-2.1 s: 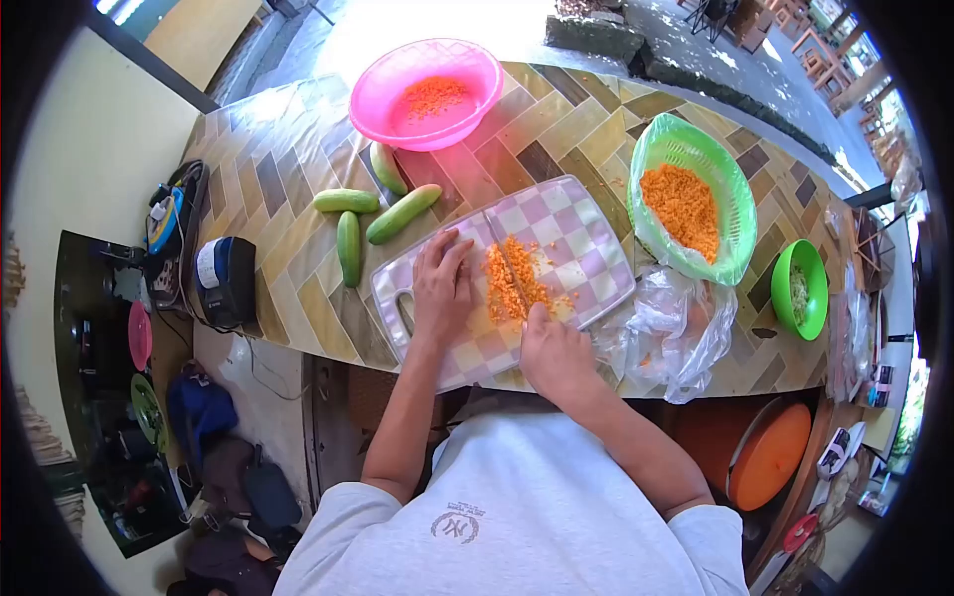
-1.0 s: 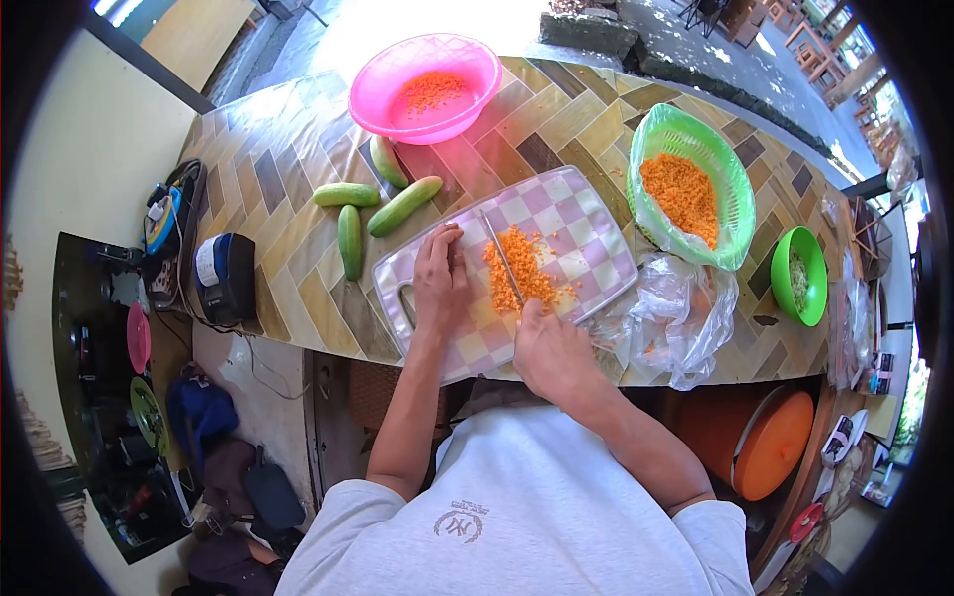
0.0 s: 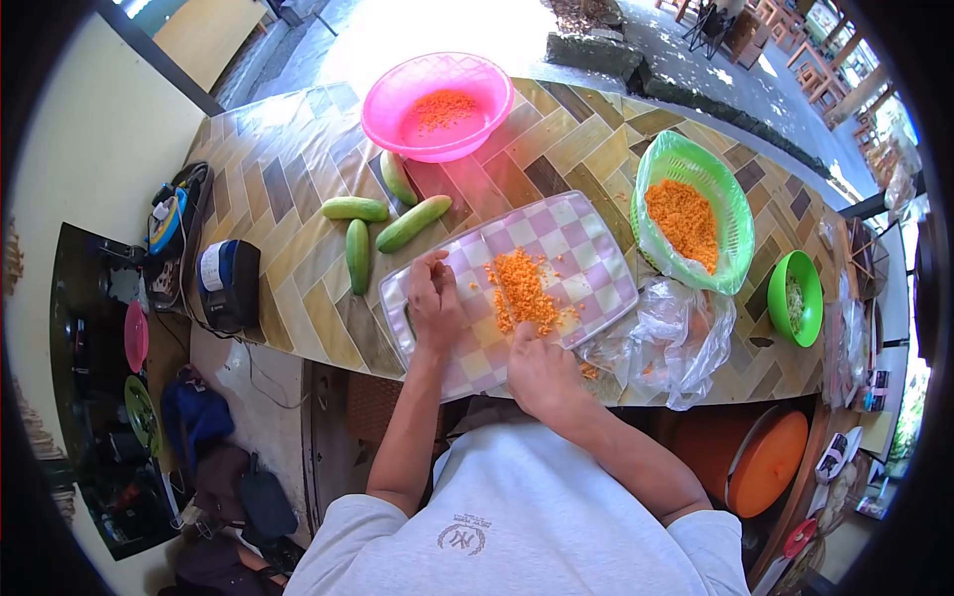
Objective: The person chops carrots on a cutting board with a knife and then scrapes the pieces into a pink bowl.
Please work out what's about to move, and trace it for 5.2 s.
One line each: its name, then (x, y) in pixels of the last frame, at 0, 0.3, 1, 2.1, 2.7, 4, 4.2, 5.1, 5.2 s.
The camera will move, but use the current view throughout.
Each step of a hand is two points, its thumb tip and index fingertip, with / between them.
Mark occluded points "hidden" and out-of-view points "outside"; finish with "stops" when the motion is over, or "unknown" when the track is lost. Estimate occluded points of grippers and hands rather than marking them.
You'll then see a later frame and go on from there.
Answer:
kitchen knife: (513, 302) (509, 303) (505, 310) (488, 313) (492, 312) (507, 307) (502, 318) (522, 298) (526, 294)
right hand: (523, 362)/(530, 348) (521, 357)/(530, 345) (521, 368)/(526, 355) (512, 373)/(521, 362) (515, 367)/(521, 355) (520, 354)/(536, 351) (516, 362)/(531, 358) (547, 347)/(553, 342) (551, 340)/(557, 335)

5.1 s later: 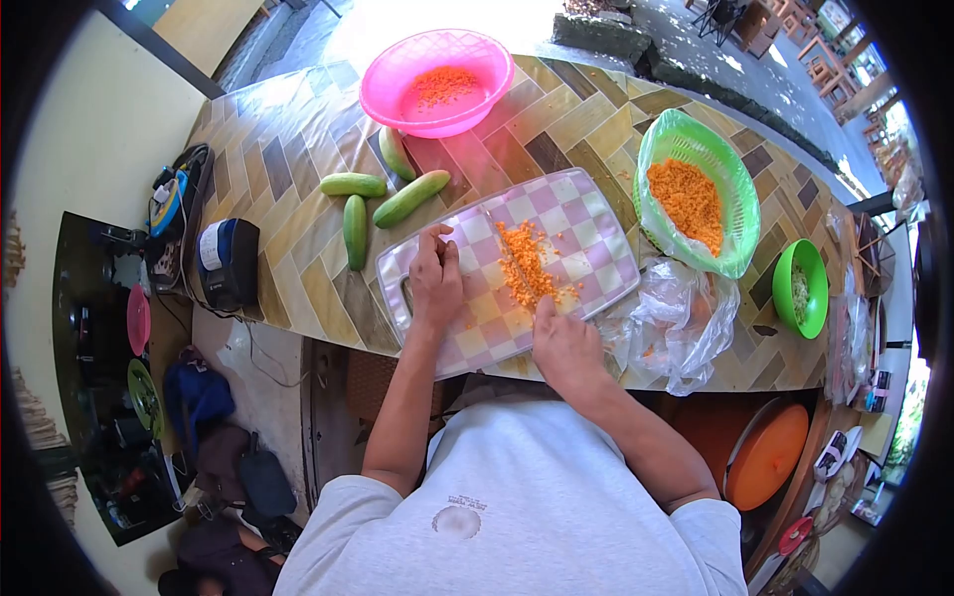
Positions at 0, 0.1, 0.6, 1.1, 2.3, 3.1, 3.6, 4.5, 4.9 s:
kitchen knife: (520, 274) (524, 271) (531, 263) (536, 262) (555, 250) (576, 250) (561, 260) (549, 266) (548, 260)
right hand: (545, 325)/(550, 320) (549, 319)/(554, 313) (554, 313)/(560, 306) (565, 304)/(567, 285) (579, 283)/(590, 270) (596, 285)/(610, 280) (569, 309)/(582, 293) (551, 315)/(561, 307) (554, 315)/(565, 305)

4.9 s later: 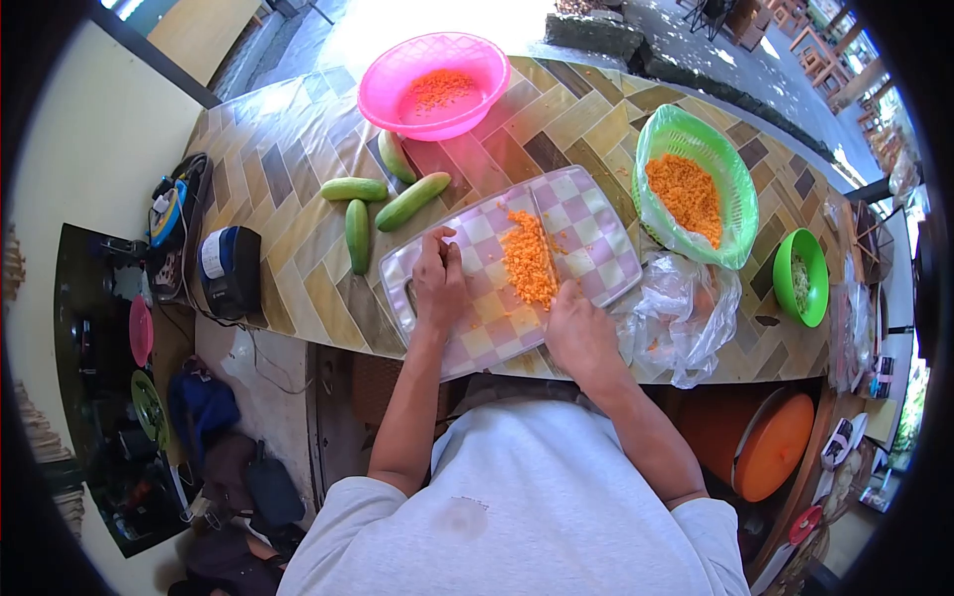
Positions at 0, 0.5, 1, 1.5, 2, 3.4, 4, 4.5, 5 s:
kitchen knife: (550, 258) (547, 264) (544, 262) (541, 258) (541, 261) (528, 275) (526, 273) (521, 266) (518, 266)
right hand: (558, 312)/(568, 302) (549, 313)/(566, 306) (549, 311)/(563, 305) (551, 311)/(560, 305) (549, 312)/(560, 307) (541, 326)/(549, 315) (542, 330)/(550, 315) (532, 321)/(541, 310) (527, 317)/(535, 305)

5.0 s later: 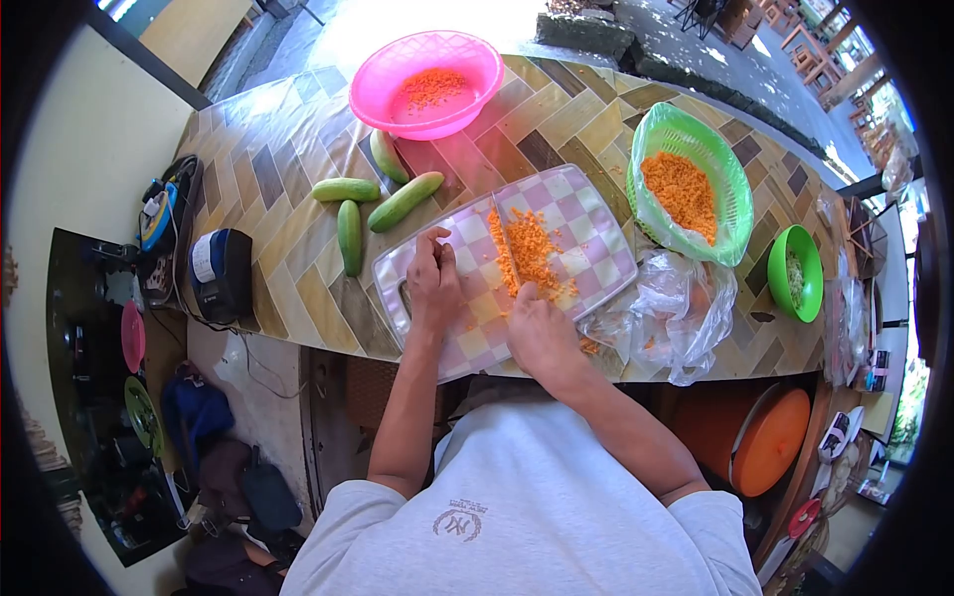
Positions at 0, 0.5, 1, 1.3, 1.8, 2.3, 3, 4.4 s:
kitchen knife: (513, 265) (512, 259) (509, 267) (503, 266) (508, 275) (526, 272) (574, 263) (564, 281)
left hand: (445, 250)/(443, 237) (445, 251)/(442, 237) (444, 248)/(443, 235) (445, 249)/(443, 236) (444, 248)/(443, 236) (464, 244)/(448, 215) (516, 236)/(509, 200) (587, 359)/(602, 297)
right hand: (523, 317)/(531, 305) (521, 316)/(529, 302) (519, 326)/(529, 312) (516, 327)/(523, 310) (523, 337)/(530, 324) (537, 331)/(554, 328) (583, 309)/(593, 315) (595, 325)/(584, 322)

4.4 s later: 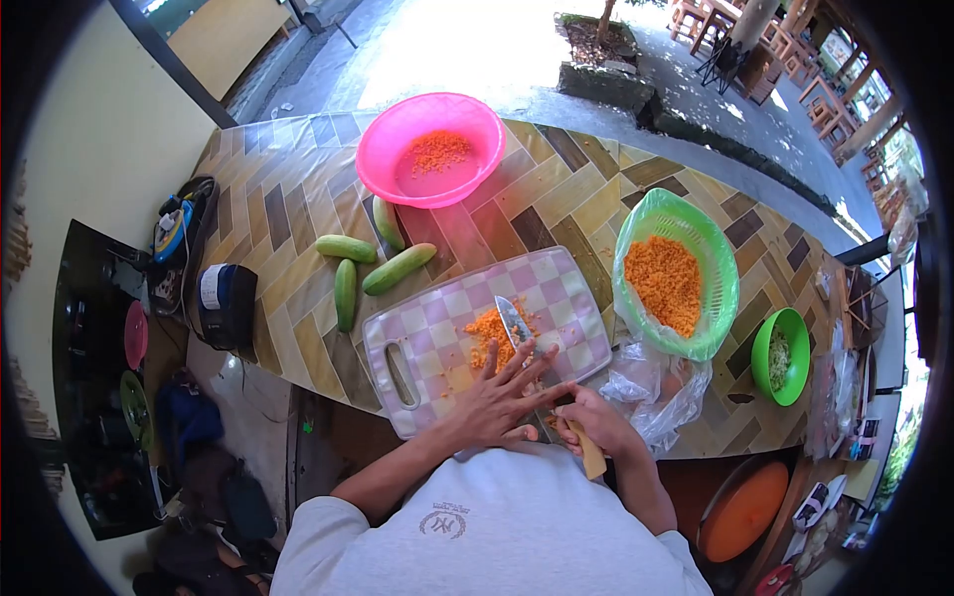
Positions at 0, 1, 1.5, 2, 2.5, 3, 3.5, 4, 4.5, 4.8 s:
kitchen knife: (534, 365) (568, 363) (550, 378) (596, 384) (608, 369) (588, 392) (533, 410) (508, 409) (482, 399) (457, 387)
left hand: (543, 441)/(567, 385) (543, 409)/(547, 352) (548, 402)/(552, 349) (514, 359)/(505, 318) (493, 346)/(514, 323) (488, 344)/(500, 322) (461, 331)/(466, 321) (430, 328)/(436, 320) (420, 305)/(434, 301) (388, 313)/(411, 296)
right hand: (557, 409)/(548, 404) (601, 411)/(609, 394) (587, 417)/(594, 402) (632, 429)/(642, 407) (628, 425)/(633, 406) (595, 450)/(607, 414) (559, 466)/(561, 432) (538, 459)/(536, 428) (512, 455)/(510, 422) (487, 439)/(485, 406)

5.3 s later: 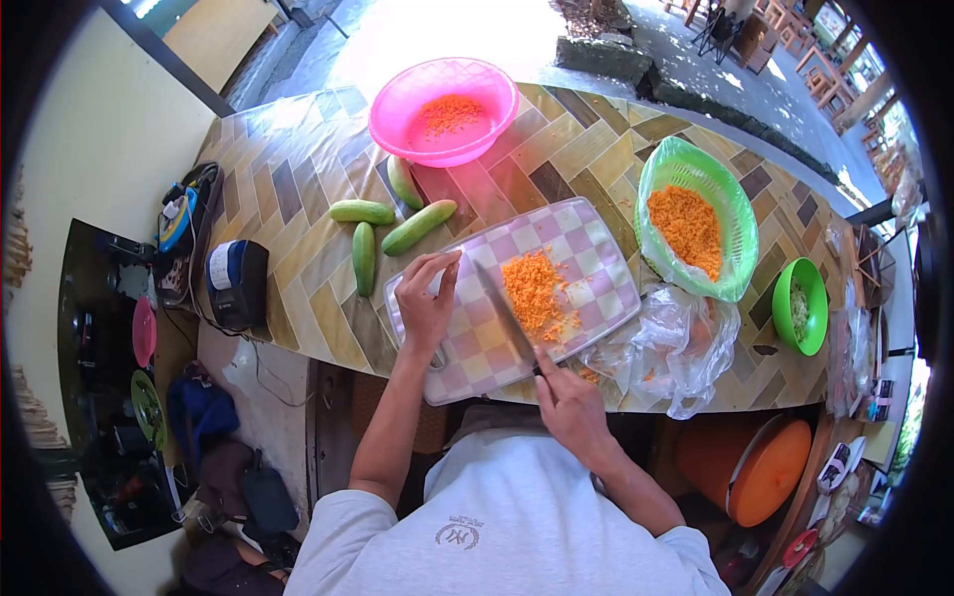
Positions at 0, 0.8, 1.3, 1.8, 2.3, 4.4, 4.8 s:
kitchen knife: (513, 326) (526, 318) (529, 313) (528, 310) (531, 305) (534, 290) (537, 290)
right hand: (538, 382)/(539, 344) (548, 369)/(561, 361) (553, 358)/(561, 353) (557, 355)/(562, 351) (558, 349)/(565, 344) (568, 339)/(570, 310) (570, 338)/(573, 317)

